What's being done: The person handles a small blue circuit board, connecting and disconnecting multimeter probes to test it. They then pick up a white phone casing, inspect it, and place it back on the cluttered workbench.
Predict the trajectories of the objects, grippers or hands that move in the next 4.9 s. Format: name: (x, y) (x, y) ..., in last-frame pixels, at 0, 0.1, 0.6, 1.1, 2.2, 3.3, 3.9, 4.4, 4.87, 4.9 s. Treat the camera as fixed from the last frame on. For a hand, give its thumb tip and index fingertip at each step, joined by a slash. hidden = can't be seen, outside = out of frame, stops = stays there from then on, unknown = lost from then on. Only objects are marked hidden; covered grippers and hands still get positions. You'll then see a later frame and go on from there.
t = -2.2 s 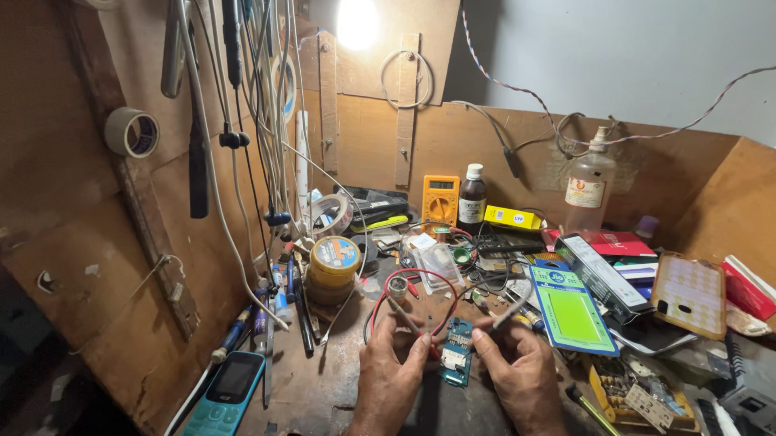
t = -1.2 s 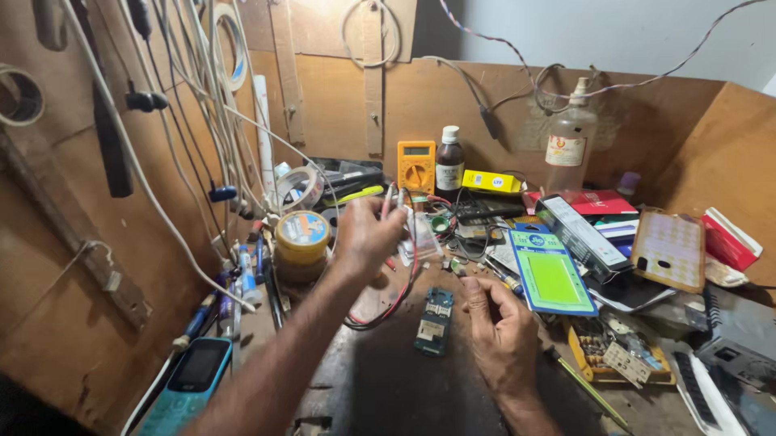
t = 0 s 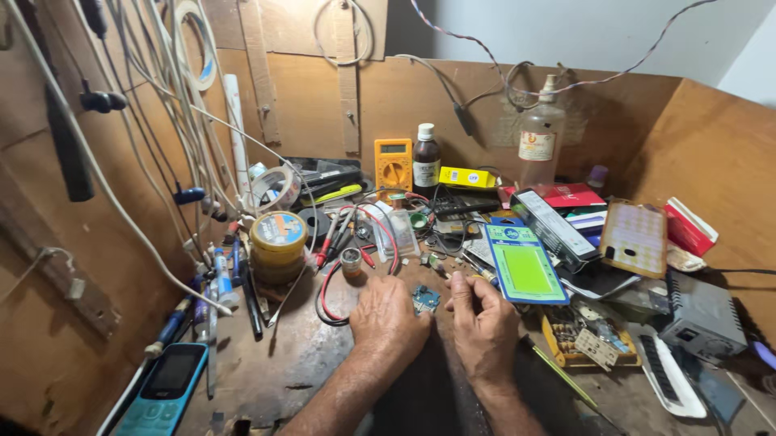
small blue circuit board: (423, 305) (426, 304) (409, 293) (411, 288) (424, 302) stops
green and blue flat packet: (524, 263) (524, 263) (524, 263) (524, 263) (524, 263) (503, 266) (592, 225) (600, 236) stops
left hand: (427, 314)/(396, 290) (427, 315)/(397, 292) (417, 289)/(411, 286) (413, 289)/(407, 289) (390, 277)/(392, 280) (396, 280)/(398, 276) (394, 281)/(398, 279) (394, 281)/(395, 276) (384, 279)/(387, 274) (383, 279)/(386, 274)
right hand: (455, 276)/(450, 287) (454, 276)/(450, 286) (452, 277)/(450, 290) (419, 296)/(433, 281) (445, 291)/(468, 276) (482, 299)/(543, 259) (574, 245)/(632, 225) (458, 297)/(476, 278) (421, 318)/(447, 303) (423, 318)/(449, 304)

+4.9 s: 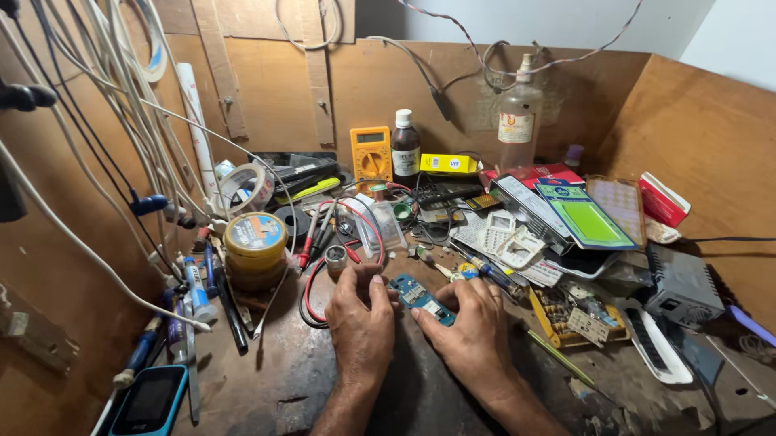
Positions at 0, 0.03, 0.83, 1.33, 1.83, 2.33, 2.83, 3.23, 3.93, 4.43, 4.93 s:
small blue circuit board: (422, 300) (423, 301) (439, 294) (455, 307) (451, 290) (440, 295) (437, 289) (389, 273) (371, 276) (373, 281) (377, 279)
white phone casing: (496, 233) (496, 233) (496, 233) (496, 233) (507, 224) (403, 219) (375, 277) (366, 280) (356, 274) (374, 281) (378, 280)
left hand: (376, 278)/(378, 271) (375, 278)/(377, 272) (414, 267)/(407, 263) (481, 220)/(474, 221) (501, 227)/(478, 217) (406, 222)/(407, 217) (366, 268)/(368, 256) (324, 254)/(366, 255) (334, 256)/(365, 262) (374, 271)/(368, 256) (376, 268)/(367, 248)
right hand: (417, 314)/(443, 296) (419, 314)/(445, 297) (434, 311)/(449, 284) (430, 310)/(449, 285) (429, 306)/(449, 277) (430, 309)/(449, 294) (432, 303)/(455, 284) (381, 289)/(406, 269) (364, 290)/(390, 266) (402, 280)/(401, 276) (400, 293)/(400, 278)

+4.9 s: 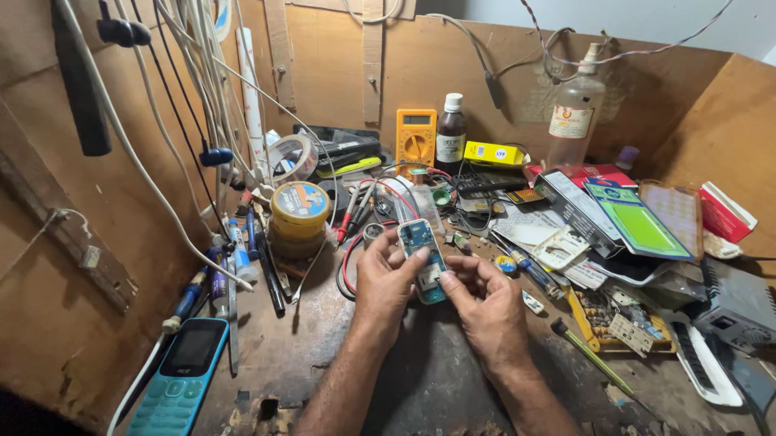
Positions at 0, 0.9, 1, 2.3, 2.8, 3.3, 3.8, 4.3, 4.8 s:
small blue circuit board: (424, 260) (422, 261) (422, 260) (431, 261) (437, 262) (438, 264) stops
white phone casing: (423, 262) (422, 262) (422, 262) (427, 263) (433, 266) (435, 267) (437, 269) stops
right hand: (444, 278)/(445, 263) (442, 283)/(440, 267) (442, 283)/(440, 267) (428, 288)/(442, 255) (438, 277)/(450, 261) (450, 272)/(454, 260) (446, 278)/(449, 272) (453, 278)/(456, 271) (435, 288)/(453, 257)

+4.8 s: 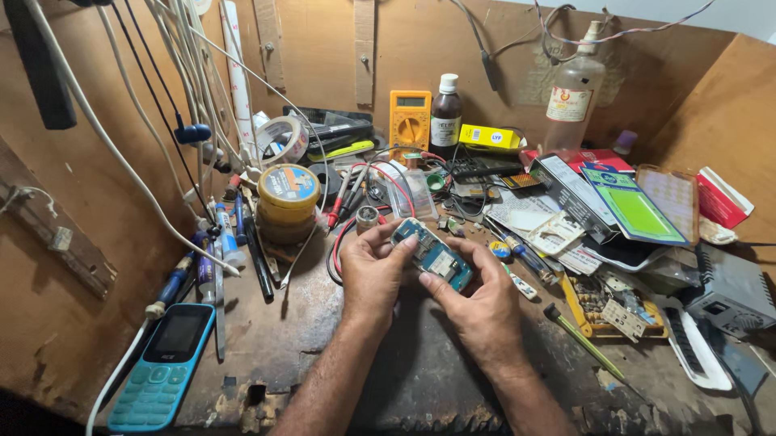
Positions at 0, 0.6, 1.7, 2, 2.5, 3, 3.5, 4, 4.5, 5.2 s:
small blue circuit board: (433, 257) (435, 250) (436, 249) (439, 248) (434, 250) (435, 253) (435, 259) (427, 242) (447, 239) (436, 251)
white phone casing: (433, 257) (435, 250) (436, 247) (439, 246) (434, 248) (435, 250) (435, 258) (427, 242) (446, 236) (438, 243)
left hand: (411, 237)/(407, 221) (415, 243)/(407, 218) (429, 252)/(410, 217) (428, 249)/(416, 217) (422, 249)/(415, 230) (427, 251)/(423, 229) (425, 251)/(421, 232) (425, 243)/(410, 206) (446, 250)/(431, 212) (417, 254)/(435, 231)
right hand: (426, 275)/(445, 244) (429, 275)/(452, 241) (468, 254)/(467, 239) (456, 260)/(468, 229) (466, 254)/(467, 233) (475, 248)/(470, 242) (448, 258)/(453, 246) (457, 249)/(455, 250) (468, 234)/(477, 222) (448, 248)/(450, 236)

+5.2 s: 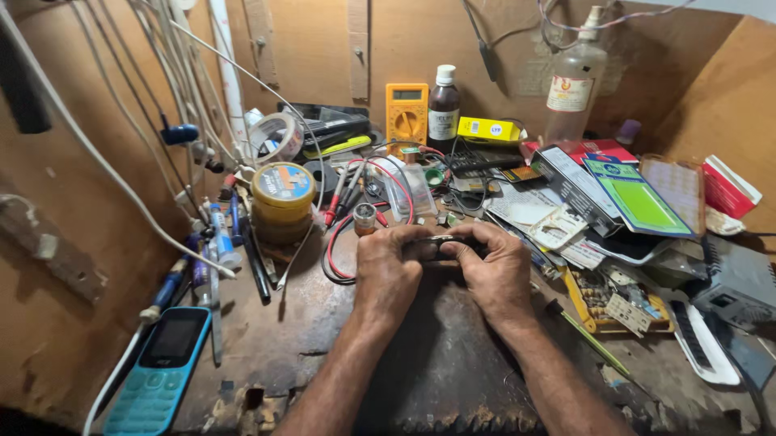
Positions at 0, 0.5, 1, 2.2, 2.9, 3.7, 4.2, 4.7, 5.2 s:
left hand: (414, 253)/(433, 228) (419, 250)/(429, 227) (435, 243)/(441, 229) (422, 252)/(436, 234) (422, 248)/(430, 231) (423, 251)/(432, 235) (422, 247)/(429, 231) (428, 249)/(429, 237) (421, 251)/(416, 224)

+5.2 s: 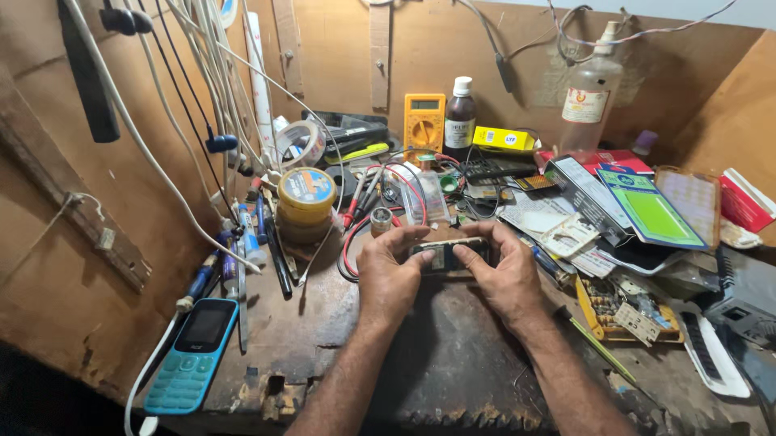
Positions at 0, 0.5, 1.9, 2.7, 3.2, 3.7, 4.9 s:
small blue circuit board: (445, 257) (446, 257) (386, 227) (379, 226) (441, 255) (421, 238) (421, 250)
white phone casing: (445, 252) (446, 255) (386, 227) (379, 226) (438, 255) (421, 238) (421, 250)
left hand: (429, 256)/(425, 230) (437, 259)/(434, 242) (387, 222)/(383, 211) (384, 227)/(381, 212) (443, 256)/(437, 238) (430, 244)/(422, 240) (419, 238)/(415, 230)
right hand: (458, 252)/(462, 234) (473, 239)/(467, 228) (488, 228)/(466, 241) (428, 252)/(439, 253) (463, 234)/(454, 237) (442, 253)/(436, 249) (438, 256)/(437, 248)

